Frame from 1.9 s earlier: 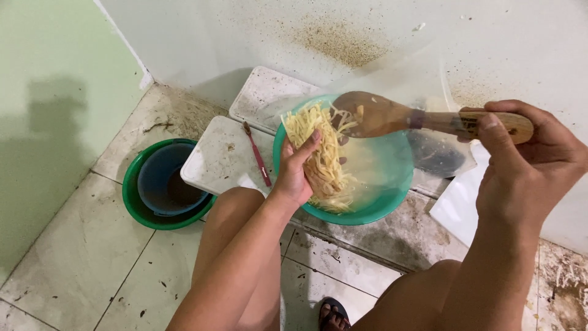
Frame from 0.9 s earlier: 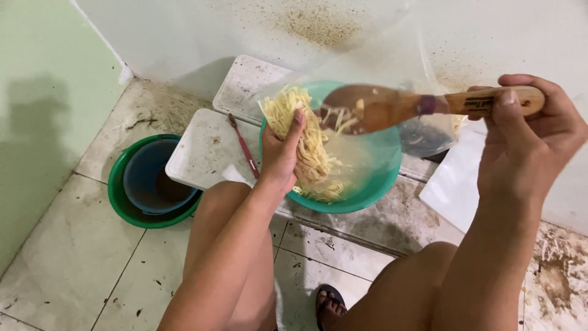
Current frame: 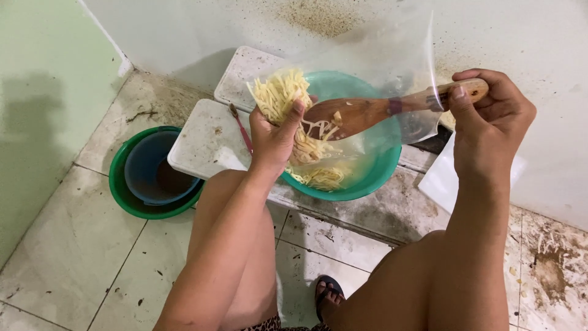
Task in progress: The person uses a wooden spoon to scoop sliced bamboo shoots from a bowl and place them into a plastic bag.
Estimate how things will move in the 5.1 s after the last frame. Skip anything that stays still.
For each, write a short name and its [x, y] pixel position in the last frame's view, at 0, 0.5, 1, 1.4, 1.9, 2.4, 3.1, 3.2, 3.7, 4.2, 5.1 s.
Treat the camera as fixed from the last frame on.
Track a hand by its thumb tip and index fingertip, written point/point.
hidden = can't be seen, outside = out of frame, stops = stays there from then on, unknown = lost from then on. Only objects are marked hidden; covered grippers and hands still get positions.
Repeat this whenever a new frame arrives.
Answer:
wooden spoon: [393, 107] [362, 119] [356, 123] [360, 114] [356, 105] [340, 114] [337, 114] [336, 115] [334, 116] [333, 117] [361, 110]
clear plastic bag of sliced bamboo shoots: [335, 99] [323, 106] [326, 107] [325, 96] [323, 71] [307, 80] [315, 76] [316, 77] [314, 78] [315, 78] [309, 78]
left hand: [301, 107]/[302, 95] [301, 109]/[290, 96] [309, 108]/[293, 95] [315, 87]/[297, 71] [306, 54]/[287, 49] [289, 66]/[273, 63] [302, 70]/[282, 50] [303, 71]/[283, 51] [304, 73]/[281, 56] [305, 73]/[281, 52] [280, 72]/[271, 60]
right hand: [453, 90]/[459, 77] [411, 111]/[409, 102] [403, 112]/[402, 103] [407, 107]/[406, 97] [399, 114]/[406, 88] [367, 131]/[379, 98] [364, 130]/[371, 101] [362, 131]/[369, 103] [360, 132]/[367, 105] [360, 134]/[364, 106] [417, 98]/[410, 93]

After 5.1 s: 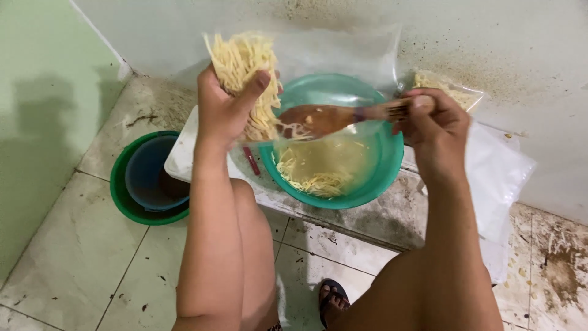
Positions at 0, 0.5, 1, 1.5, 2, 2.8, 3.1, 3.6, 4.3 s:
wooden spoon: [356, 114] [437, 81] [410, 112] [356, 110] [332, 128] [361, 148] [359, 166] [349, 147] [375, 111]
clear plastic bag of sliced bamboo shoots: [299, 83] [300, 68] [236, 56] [205, 69] [194, 72] [205, 77] [203, 79] [198, 85] [204, 88]
left hand: [267, 78]/[258, 65] [248, 71]/[257, 61] [186, 75]/[218, 58] [206, 74]/[233, 42] [227, 72]/[264, 52] [241, 76]/[278, 59] [251, 76]/[277, 59] [242, 76]/[271, 60] [234, 77]/[267, 61]
right hand: [415, 99]/[408, 94] [524, 92]/[519, 87] [461, 104]/[466, 95] [374, 115]/[372, 97] [341, 127]/[343, 125] [377, 143]/[376, 135] [374, 162]/[374, 155] [361, 141]/[359, 138] [386, 104]/[389, 109]

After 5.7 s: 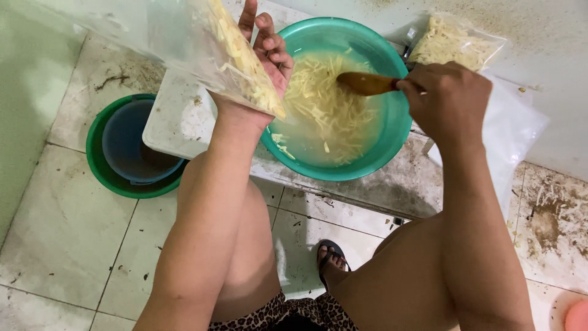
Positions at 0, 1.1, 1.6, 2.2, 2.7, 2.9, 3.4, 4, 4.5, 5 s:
wooden spoon: [393, 84] [373, 93] [356, 126] [368, 118] [356, 130] [356, 130] [362, 122] [360, 134] [354, 131] [344, 138]
clear plastic bag of sliced bamboo shoots: [179, 39] [181, 30] [177, 28] [176, 28] [177, 26] [177, 26] [174, 29] [179, 31] stops
right hand: [413, 76]/[407, 78] [392, 89]/[387, 86] [372, 121]/[370, 116] [385, 111]/[381, 103] [370, 125]/[372, 119] [367, 126]/[373, 118] [375, 115]/[379, 111] [375, 127]/[378, 124] [371, 126]/[368, 120] [358, 125]/[363, 132]

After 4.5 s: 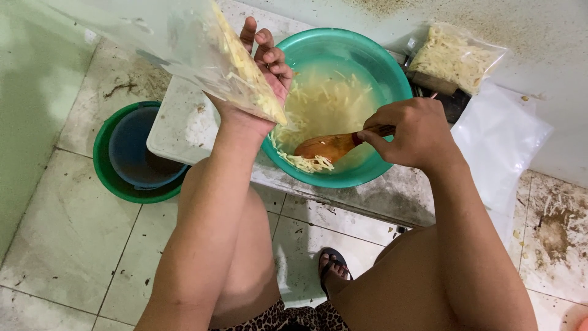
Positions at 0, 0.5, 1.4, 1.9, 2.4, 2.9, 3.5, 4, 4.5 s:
wooden spoon: [355, 138] [344, 146] [344, 133] [349, 120] [343, 127] [329, 135] [337, 136] stops
clear plastic bag of sliced bamboo shoots: [186, 41] [188, 42] [195, 45] [204, 50] [202, 50] [202, 49] [197, 44] [193, 45] [187, 41]
right hand: [371, 133]/[368, 127] [357, 133]/[363, 140] [358, 128]/[360, 127] [363, 115]/[369, 111] [356, 122]/[367, 124] [342, 131]/[351, 134] [349, 133]/[357, 135] [348, 132]/[354, 127] [346, 130]/[350, 134]

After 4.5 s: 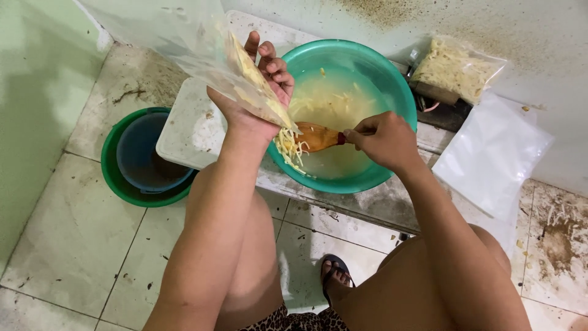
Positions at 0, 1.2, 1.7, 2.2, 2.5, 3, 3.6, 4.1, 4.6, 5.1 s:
wooden spoon: [340, 138] [356, 146] [347, 139] [367, 132] [350, 142] [351, 144] [394, 116] [461, 74] outside [575, 31]
clear plastic bag of sliced bamboo shoots: [202, 48] [194, 50] [213, 48] [226, 42] [244, 46] [261, 52] [248, 56] [268, 57] [312, 49] [326, 51]
left hand: [225, 55]/[251, 37] [220, 53]/[245, 37] [223, 52]/[247, 37] [182, 22]/[212, 8] [166, 23]/outside [182, 24]/[222, 10] [175, 26]/[215, 21] [192, 24]/[232, 43] [238, 23]/[268, 49] [247, 23]/[279, 53]
right hand: [351, 136]/[355, 140] [370, 141]/[371, 137] [356, 136]/[359, 142] [380, 129]/[384, 125] [362, 136]/[368, 135] [363, 139]/[367, 140] [436, 130]/[422, 107] [546, 73]/[517, 70] outside outside

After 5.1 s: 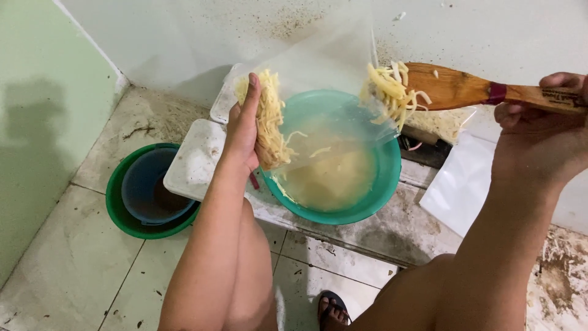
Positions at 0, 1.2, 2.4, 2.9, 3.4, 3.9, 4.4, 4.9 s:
wooden spoon: [492, 92] [439, 93] [450, 94] [458, 104] [467, 101] [436, 112] [462, 97] [465, 104]
clear plastic bag of sliced bamboo shoots: [312, 101] [375, 117] [373, 117] [368, 115] [384, 121] [387, 134] [383, 119] [375, 114]
left hand: [251, 81]/[275, 101] [324, 126]/[332, 122] [318, 127]/[322, 122] [317, 125]/[322, 122] [329, 131]/[332, 126] [332, 136]/[337, 127] [326, 129]/[327, 123] [328, 128]/[322, 117]
right hand: outside/[562, 86] [477, 84]/[485, 80] [513, 83]/[502, 83] [534, 85]/[516, 94] [546, 85]/[529, 89] [471, 122]/[477, 100] [536, 82]/[521, 94] [542, 90]/[524, 93]

